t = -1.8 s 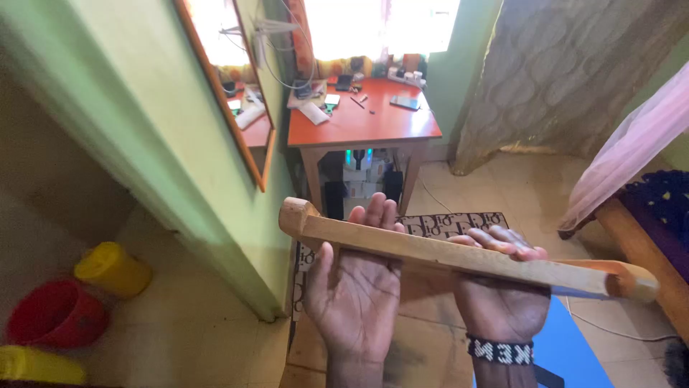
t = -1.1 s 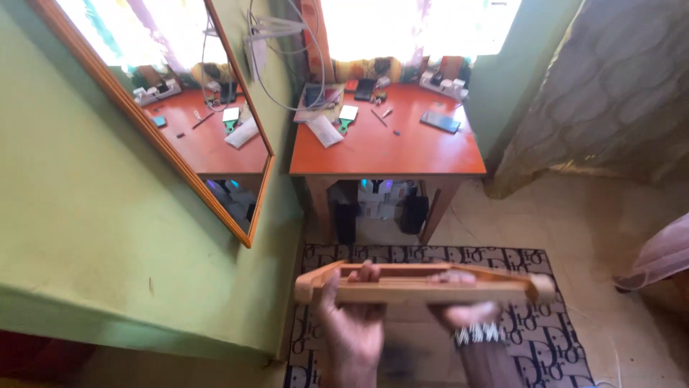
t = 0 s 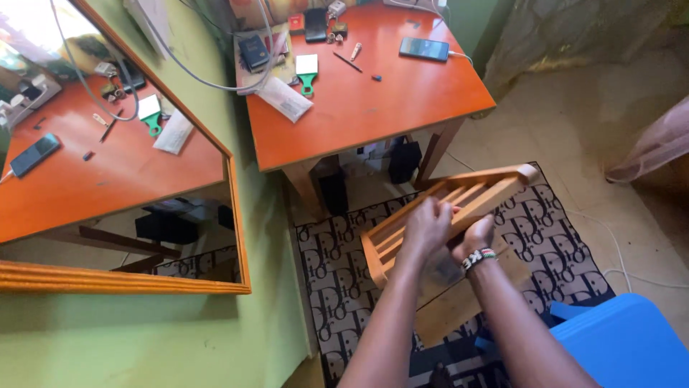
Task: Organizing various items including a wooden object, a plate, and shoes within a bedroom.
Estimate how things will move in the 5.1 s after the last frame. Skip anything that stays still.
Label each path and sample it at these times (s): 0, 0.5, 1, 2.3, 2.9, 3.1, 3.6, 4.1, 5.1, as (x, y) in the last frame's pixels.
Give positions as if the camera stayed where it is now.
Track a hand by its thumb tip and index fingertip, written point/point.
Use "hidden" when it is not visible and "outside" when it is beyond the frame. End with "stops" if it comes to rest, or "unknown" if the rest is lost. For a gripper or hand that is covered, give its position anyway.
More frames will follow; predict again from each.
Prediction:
wooden chair: (447, 248) (414, 235) (441, 264) (458, 300) (455, 295) (460, 302) (460, 298) (460, 296) (417, 250)
left hand: (447, 202)/(440, 208) (447, 231)/(446, 233) (507, 258)/(477, 244) (475, 250)/(482, 226) (454, 263)/(450, 235) (455, 262)/(444, 239) (460, 268)/(447, 250) (464, 277)/(447, 274) (422, 247)/(408, 244)
right hand: (488, 208)/(458, 207) (452, 227)/(450, 238) (477, 267)/(474, 267) (498, 283)/(487, 276) (481, 272)/(479, 256) (481, 267)/(483, 252) (478, 266)/(478, 254) (474, 272)/(484, 264) (443, 244)/(457, 242)

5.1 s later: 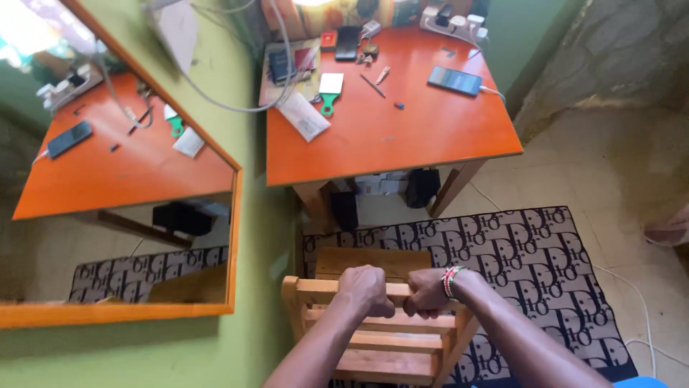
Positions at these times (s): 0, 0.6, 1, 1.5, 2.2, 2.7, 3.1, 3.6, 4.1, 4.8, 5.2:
wooden chair: (377, 313) (389, 282) (423, 314) (439, 335) (464, 323) (465, 322) (442, 335) (448, 354) (454, 369) outside outside
left hand: (383, 310)/(371, 300) (396, 326)/(393, 319) outside/(422, 382) outside outside/(466, 382) outside outside outside outside outside unknown
right hand: (407, 315)/(424, 317) (429, 335)/(429, 325) outside/(469, 386) outside outside outside outside outside outside outside unknown

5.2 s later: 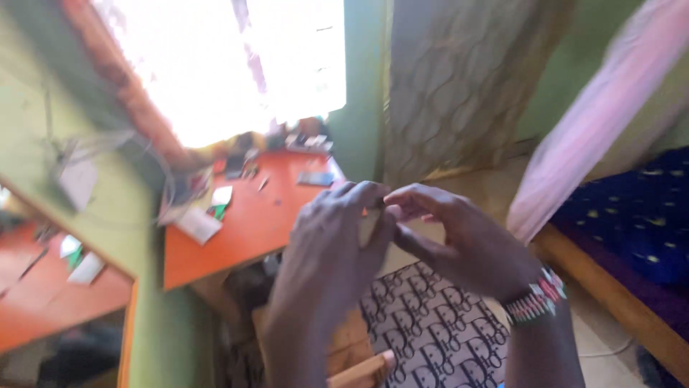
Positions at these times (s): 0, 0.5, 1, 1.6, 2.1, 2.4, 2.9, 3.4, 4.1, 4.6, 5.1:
left hand: (392, 213)/(383, 198) (428, 168)/(413, 133) (471, 103)/(460, 78) outside unknown
right hand: (388, 236)/(384, 209) (443, 208)/(459, 165) (498, 159)/(525, 134) unknown

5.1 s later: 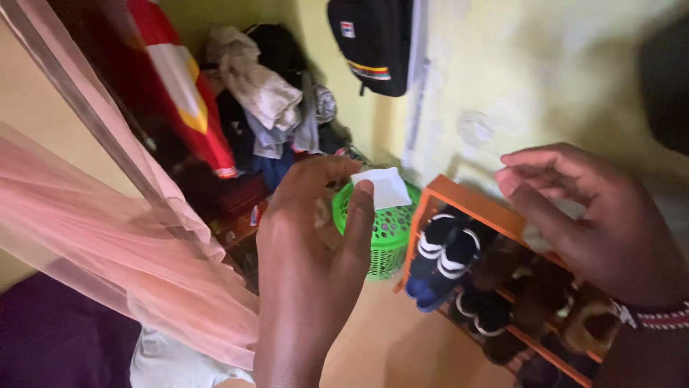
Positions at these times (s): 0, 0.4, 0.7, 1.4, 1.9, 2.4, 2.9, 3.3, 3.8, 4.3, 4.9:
white square plate: (383, 189) (383, 189) (383, 189) (383, 189) (383, 189) (398, 186) (390, 185) (361, 164) (363, 143) (337, 106) (354, 94)
left hand: (364, 183)/(351, 168) (353, 102)/(343, 102) (333, 89)/(329, 92) (353, 139)/(353, 133) (372, 171)/(369, 173) (378, 179)/(375, 186) (369, 186)/(367, 185) (335, 164)/(340, 164) (330, 148)/(336, 152) (306, 107)/(309, 106) (321, 82)/(327, 85)
right hand: (510, 193)/(503, 169) (454, 115)/(450, 88) (422, 105)/(423, 89) (415, 151)/(425, 144) (439, 180)/(453, 180) (430, 192)/(440, 197) (428, 194)/(434, 199) (396, 181)/(400, 184) (410, 158)/(407, 170) (388, 121)/(386, 126) (413, 124)/(417, 132)

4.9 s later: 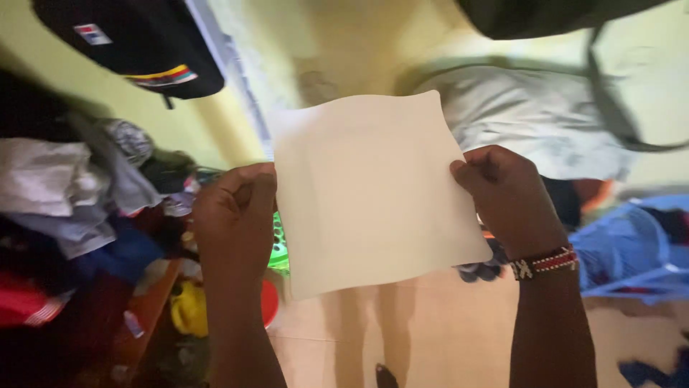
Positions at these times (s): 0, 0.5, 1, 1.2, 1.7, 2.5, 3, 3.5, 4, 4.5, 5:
white square plate: (375, 194) (646, 222) outside outside outside outside outside outside outside outside outside
left hand: (269, 177)/(280, 173) (439, 173)/(441, 171) outside outside outside outside outside outside outside outside outside
right hand: (454, 168)/(459, 175) (631, 229)/(630, 241) outside outside outside outside outside outside outside outside outside

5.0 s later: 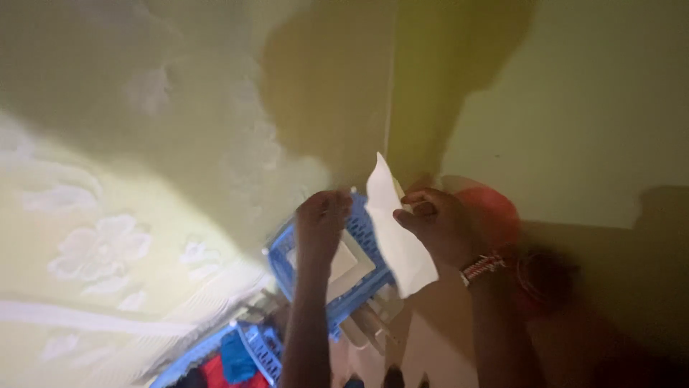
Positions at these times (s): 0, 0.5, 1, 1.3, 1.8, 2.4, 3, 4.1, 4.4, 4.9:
white square plate: (394, 228) (375, 248) (353, 223) (360, 241) (365, 259) (369, 249) (374, 246) (350, 246) stops
left hand: (339, 195)/(347, 202) (355, 220)/(344, 233) (346, 211)/(352, 226) (343, 218)/(347, 230) (337, 266)/(340, 269) (351, 266)/(337, 267) (378, 263)/(351, 244) (286, 228)/(289, 226) (199, 243)/(205, 237) outside
right hand: (397, 217)/(406, 209) (364, 231)/(378, 222) (351, 237)/(361, 221) (356, 231)/(365, 215) (377, 247)/(393, 235) (371, 272)/(375, 253) (386, 261)/(389, 232) (380, 202)/(383, 201) (332, 184)/(334, 178) (224, 220)/(223, 209)

